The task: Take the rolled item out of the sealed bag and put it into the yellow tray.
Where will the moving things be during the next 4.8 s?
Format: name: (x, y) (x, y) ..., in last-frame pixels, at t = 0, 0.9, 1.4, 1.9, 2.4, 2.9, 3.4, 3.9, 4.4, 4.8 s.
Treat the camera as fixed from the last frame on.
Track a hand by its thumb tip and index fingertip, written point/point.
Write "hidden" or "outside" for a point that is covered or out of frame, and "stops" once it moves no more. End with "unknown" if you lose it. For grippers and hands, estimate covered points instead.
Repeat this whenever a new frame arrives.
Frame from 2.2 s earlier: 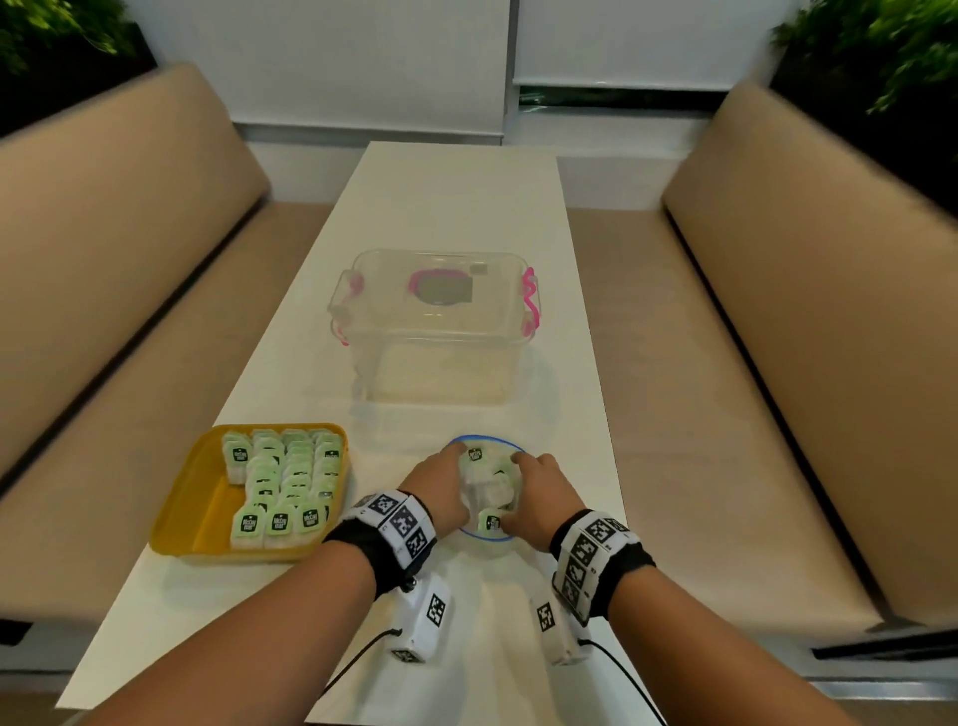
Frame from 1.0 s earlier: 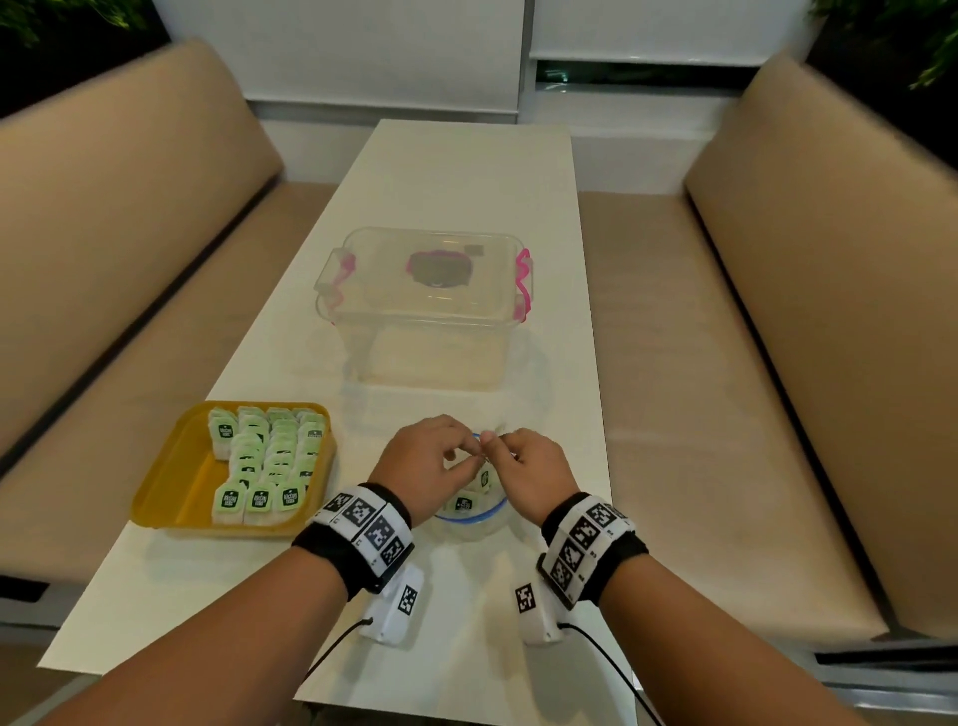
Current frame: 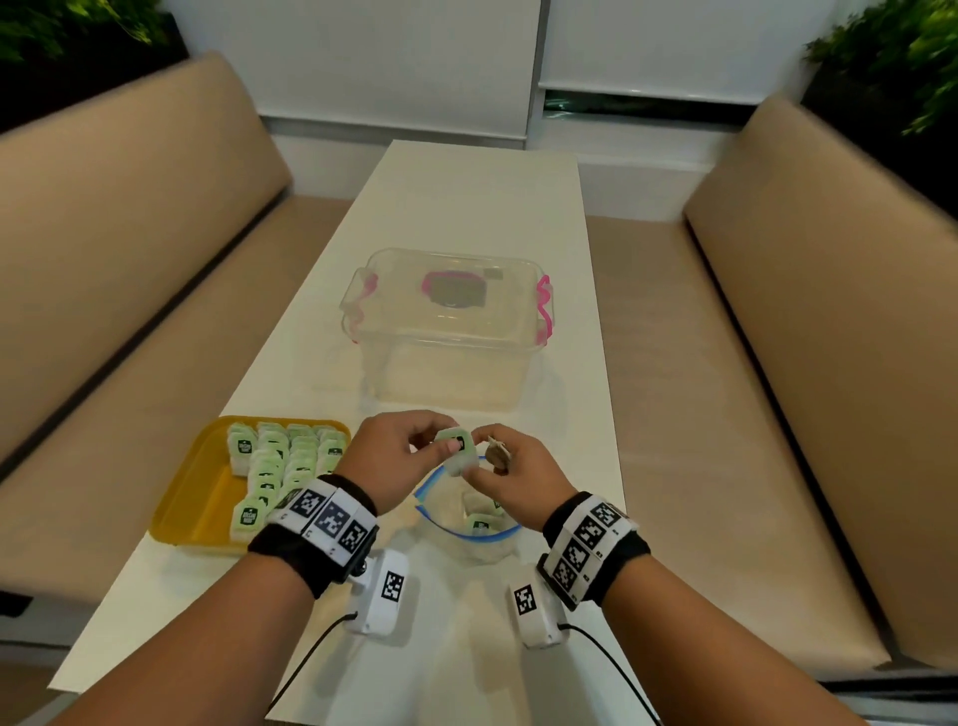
clear zip bag with blue seal: (472, 509) (472, 509) (472, 509) (472, 509) (472, 509) (472, 509) (472, 509) (473, 497) (485, 530) (481, 548)
rolled tea bag with green tag: (495, 455) (336, 412) (278, 430) (256, 426) (236, 419) (223, 471) (231, 474) stops
rolled tea bag with green tag: (457, 448) (221, 428) (223, 465) (195, 461) (195, 461) hidden hidden hidden hidden hidden
rolled tea bag with green tag: hidden hidden hidden hidden hidden hidden hidden hidden (508, 535) (506, 505)
left hand: (455, 443)/(459, 438) (215, 417)/(219, 421) (216, 451)/(227, 452) (242, 431)/(245, 425) (219, 409)/(220, 409) (205, 459)/(222, 456) (235, 447)/(240, 438) (456, 486)/(462, 482) (477, 540)/(466, 529) (505, 506)/(495, 499)
right hand: (466, 464)/(468, 448) (324, 418)/(325, 424) (274, 432)/(285, 430) (251, 428)/(264, 433) (222, 430)/(232, 434) (321, 427)/(338, 411) (331, 455)/(365, 427) (500, 495)/(494, 492) (502, 555)/(504, 525) (492, 521)/(506, 527)

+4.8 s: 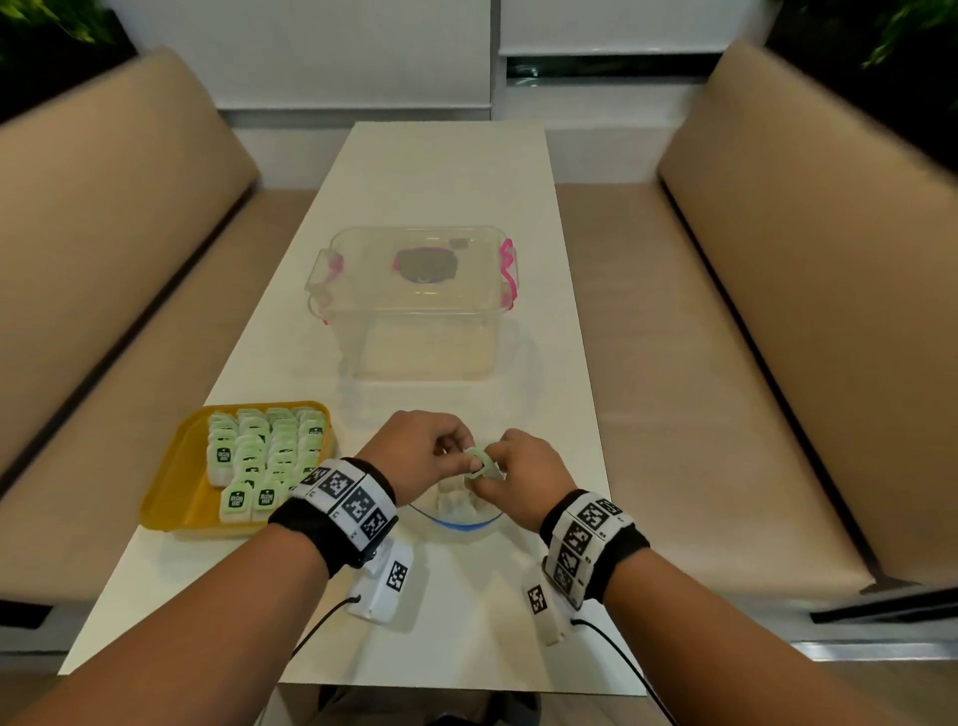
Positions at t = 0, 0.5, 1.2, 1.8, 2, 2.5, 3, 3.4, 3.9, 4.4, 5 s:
clear zip bag with blue seal: (461, 506) (464, 495) (316, 478) stops
rolled tea bag with green tag: (481, 463) (493, 476) (466, 436) (370, 412) (328, 398) (263, 382) (247, 420) (210, 426) (189, 458) (214, 487) (214, 486)
rolled tea bag with green tag: hidden (469, 481) (431, 443) (313, 419) (258, 402) (159, 479) (189, 477) (171, 471) hidden hidden hidden
left hand: (479, 463)/(469, 457) (456, 510)/(448, 497) (432, 420)/(429, 439) (303, 415)/(301, 410) (260, 411)/(257, 386) (182, 474)/(189, 462) (214, 467)/(208, 456) (209, 415)/(210, 411) (196, 452)/(195, 449) (210, 470)/(210, 472) (318, 416)/(324, 410)
right hand: (470, 479)/(484, 484) (487, 495)/(490, 484) (439, 440)/(443, 453) (347, 424)/(346, 429) (298, 413)/(301, 420) (264, 390)/(263, 395) (237, 418)/(249, 431) (207, 424)/(207, 434) (274, 416)/(287, 409) (318, 442)/(332, 419) (414, 425)/(406, 420)

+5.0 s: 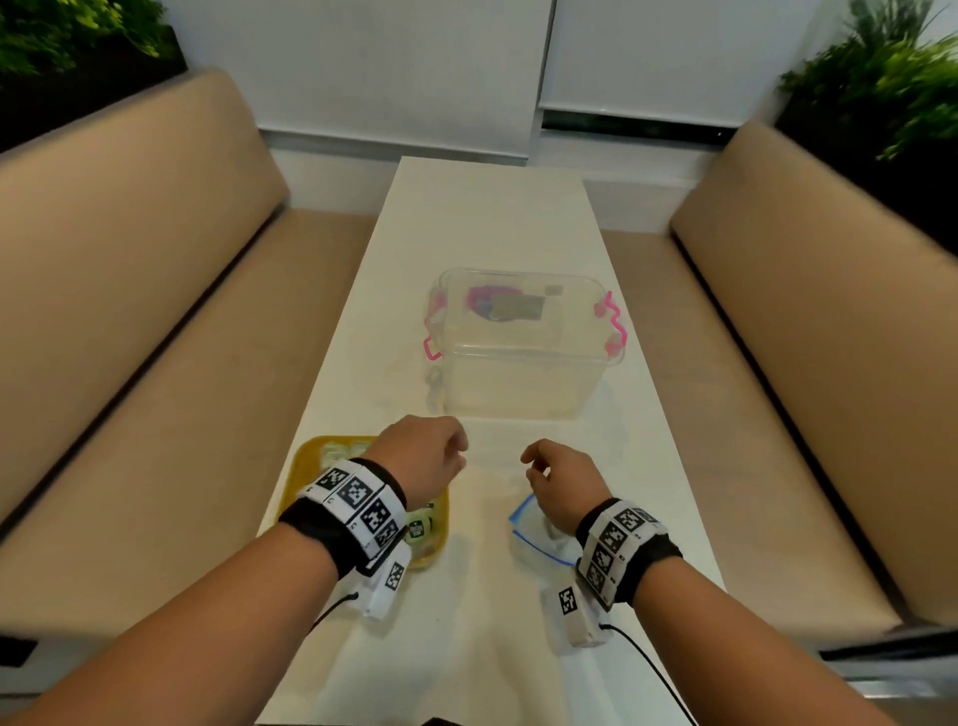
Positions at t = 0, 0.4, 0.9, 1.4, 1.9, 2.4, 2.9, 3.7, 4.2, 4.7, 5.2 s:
clear zip bag with blue seal: (542, 533) (602, 531) (603, 535) (616, 536) (582, 525) stops
rolled tea bag with green tag: hidden hidden (609, 520) (628, 499) (635, 496) (606, 476) (530, 454) (404, 447) (365, 466) (333, 464) (311, 541)
rolled tea bag with green tag: hidden hidden (577, 521) (584, 517) (585, 510) (567, 474) (499, 450) (318, 533) (313, 534) (313, 534) hidden
left hand: (464, 455)/(465, 449) (571, 518)/(574, 499) (556, 526)/(559, 513) (579, 507)/(564, 501) (584, 533)/(574, 486) (574, 489)/(563, 489) (495, 450)/(494, 448) (315, 529)/(316, 521) (344, 500)/(337, 473) (338, 461)/(336, 458) (311, 537)/(309, 526)
right hand: (539, 465)/(526, 460) (589, 541)/(585, 498) (584, 542)/(583, 499) (617, 505)/(631, 515) (618, 501)/(620, 497) (567, 472)/(573, 476) (487, 456)/(500, 463) (404, 452)/(407, 453) (364, 464)/(374, 476) (331, 480)/(345, 453) (441, 474)/(449, 441)

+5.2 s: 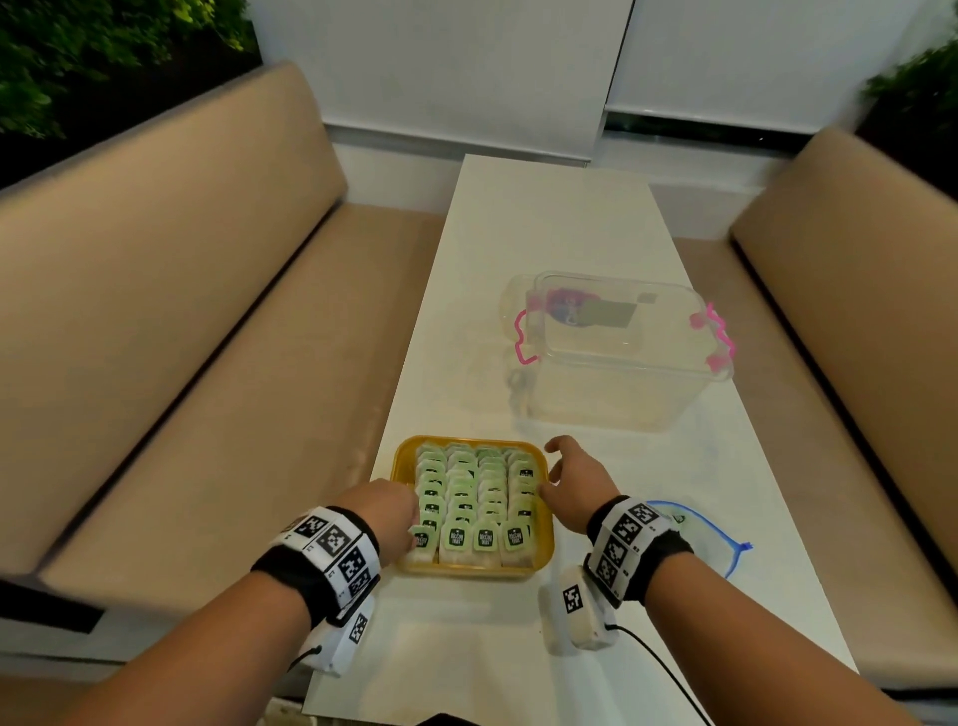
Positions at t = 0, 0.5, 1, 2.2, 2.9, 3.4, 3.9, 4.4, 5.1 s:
clear zip bag with blue seal: (702, 537) (702, 537) (668, 548) (582, 543) stops
rolled tea bag with green tag: hidden hidden hidden (699, 528) (699, 505) (639, 484) (547, 462) (456, 538) (449, 538)
rolled tea bag with green tag: hidden hidden hidden (717, 517) (716, 505) (685, 477) (586, 465) (532, 459) (495, 463)
left hand: (415, 537)/(410, 526) (499, 480)/(492, 460) (693, 547)/(684, 542) (708, 517)/(700, 524) (717, 535)/(712, 506) (646, 505)/(645, 477) (554, 457)/(550, 455) (460, 531)/(450, 521) (494, 477)/(473, 476)
right hand: (541, 482)/(545, 448) (610, 472)/(602, 465) (701, 562)/(716, 543) (718, 520)/(728, 529) (705, 518)/(716, 500) (656, 485)/(656, 467) (551, 470)/(562, 470) (532, 460)/(529, 458) (497, 462)/(500, 467)

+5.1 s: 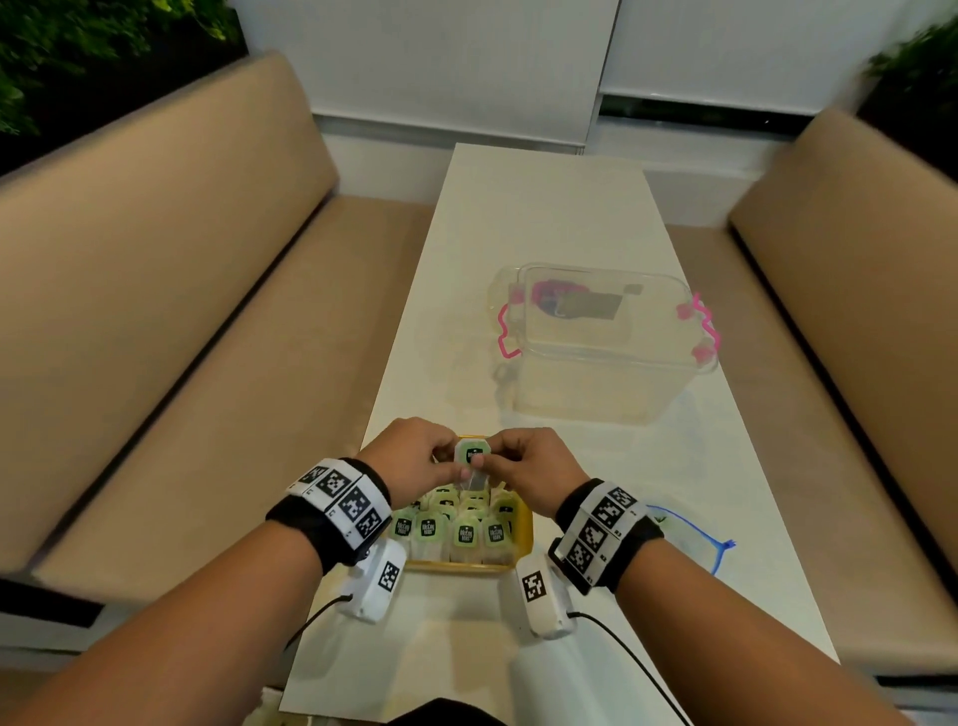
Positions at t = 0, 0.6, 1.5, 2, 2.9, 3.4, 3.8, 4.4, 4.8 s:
clear zip bag with blue seal: (690, 540) (690, 540) (653, 551) (625, 544) (595, 530) (575, 531) stops
rolled tea bag with green tag: (472, 460) (470, 543) (465, 536) stops
rolled tea bag with green tag: hidden hidden hidden hidden (654, 516) (661, 528) (656, 479) (601, 463) (503, 470)
rolled tea bag with green tag: hidden hidden hidden (692, 521) (705, 533) (710, 522) (711, 484) (627, 463) (586, 467)
left hand: (471, 474)/(450, 472) (458, 552)/(455, 530) (671, 553)/(664, 544) (676, 560)/(665, 554) (657, 531)/(632, 494) (640, 541)/(645, 518) (649, 510)/(640, 457) (604, 453)/(602, 456) (510, 466)/(505, 466)
right hand: (473, 458)/(477, 464) (533, 480)/(529, 454) (680, 560)/(701, 518) (700, 542)/(688, 516) (698, 534)/(711, 538) (701, 524)/(727, 538) (699, 493)/(697, 487) (593, 467)/(609, 469) (560, 445)/(557, 450)

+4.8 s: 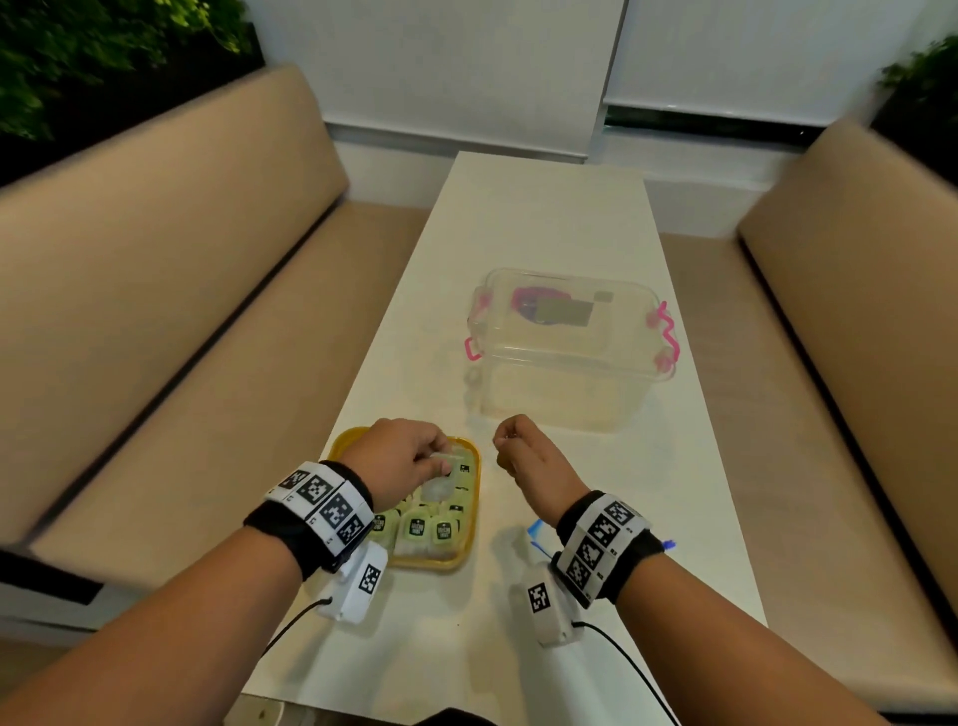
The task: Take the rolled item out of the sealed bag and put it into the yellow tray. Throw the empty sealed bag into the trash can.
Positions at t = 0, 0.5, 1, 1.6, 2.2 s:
rolled tea bag with green tag: (442, 467) (444, 533) stops
rolled tea bag with green tag: (527, 469) (487, 471) (466, 462) (409, 447) (352, 527)
left hand: (451, 464)/(446, 464) (448, 528)/(457, 519) (451, 538)/(458, 514) (408, 477)/(402, 449) (337, 532)/(339, 519)
right hand: (500, 445)/(498, 451) (490, 472)/(482, 461) (471, 460)/(471, 468) (407, 446)/(412, 452) (477, 486)/(487, 452)

